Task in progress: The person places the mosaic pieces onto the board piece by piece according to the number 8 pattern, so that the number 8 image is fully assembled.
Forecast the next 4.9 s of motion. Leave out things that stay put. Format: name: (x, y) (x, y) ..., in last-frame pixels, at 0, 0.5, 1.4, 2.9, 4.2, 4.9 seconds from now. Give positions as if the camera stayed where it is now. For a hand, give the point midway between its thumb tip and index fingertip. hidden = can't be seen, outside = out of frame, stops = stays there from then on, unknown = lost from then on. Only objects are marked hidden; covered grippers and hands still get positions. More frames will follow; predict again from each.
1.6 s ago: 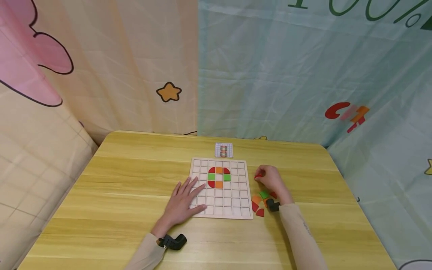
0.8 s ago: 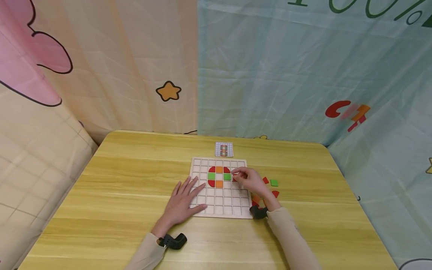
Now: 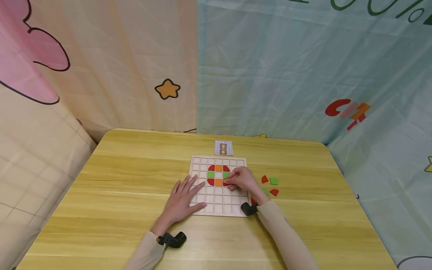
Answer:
red quarter-circle mosaic piece: (265, 179) (265, 179) (264, 179) (246, 180) (211, 190) (211, 191)
right hand: (225, 182) (226, 182) (263, 178) (245, 183) (208, 191) (218, 194)

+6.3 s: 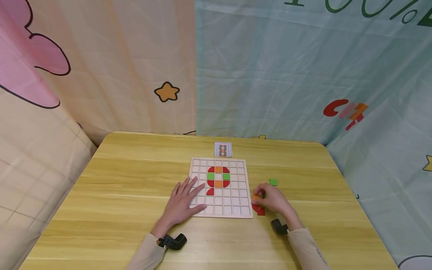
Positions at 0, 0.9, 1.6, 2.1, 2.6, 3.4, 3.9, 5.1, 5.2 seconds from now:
orange square mosaic piece: (257, 199) (257, 197) (219, 191) stops
red quarter-circle mosaic piece: (261, 212) (261, 212) (261, 212) (261, 212) (261, 212) (262, 211) (263, 211) (228, 190) (227, 190)
right hand: (253, 200) (254, 198) (217, 192) (217, 194) (239, 194) (260, 214) (261, 214) (225, 192) (224, 193)

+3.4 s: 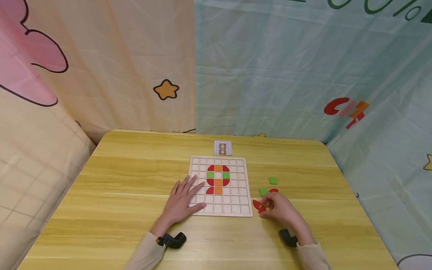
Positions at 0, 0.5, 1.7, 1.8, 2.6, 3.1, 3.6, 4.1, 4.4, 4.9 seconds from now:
red quarter-circle mosaic piece: (262, 210) (263, 210) (228, 189) stops
green square mosaic piece: (263, 192) (263, 192) (263, 192) (263, 192) (263, 192) (263, 192) (264, 192) (264, 191) (265, 191) (242, 189)
right hand: (260, 213) (260, 213) (225, 191) (224, 191) (224, 196) (235, 200) (262, 195) (263, 194) (263, 193) (242, 190)

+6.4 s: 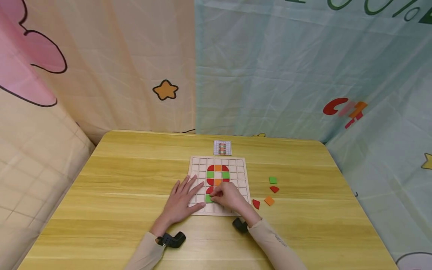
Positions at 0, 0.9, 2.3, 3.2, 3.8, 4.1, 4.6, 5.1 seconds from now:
green square mosaic piece: (273, 180) hidden (273, 180) (254, 185) (228, 196) stops
right hand: (209, 200) (252, 181) (271, 182) (254, 186) (227, 195) (225, 197) (225, 198) (246, 194)

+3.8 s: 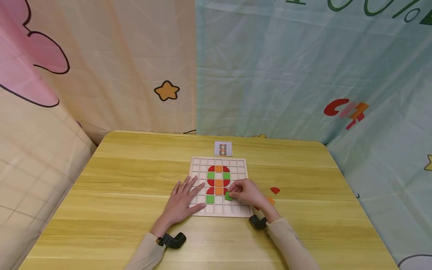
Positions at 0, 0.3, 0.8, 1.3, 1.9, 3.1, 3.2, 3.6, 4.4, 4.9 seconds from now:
red quarter-circle mosaic piece: (257, 208) (257, 208) (257, 208) (257, 208) (257, 203) (217, 206) (214, 207) (211, 208) stops
right hand: (227, 195) (225, 197) (225, 199) (247, 194) (256, 207) (217, 208) (214, 209) (210, 209) stops

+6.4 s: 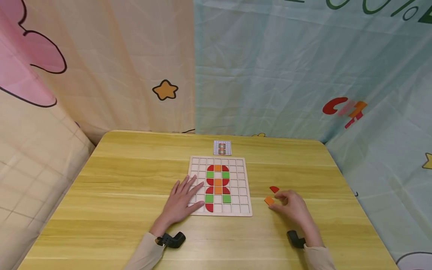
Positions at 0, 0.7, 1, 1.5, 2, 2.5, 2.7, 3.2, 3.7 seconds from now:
orange square mosaic piece: (269, 201) (268, 200) (265, 199) (233, 203) (218, 206) stops
right hand: (272, 203) (268, 202) (264, 202) (234, 205) (217, 207) (217, 211) (218, 214) (244, 197) (270, 190)

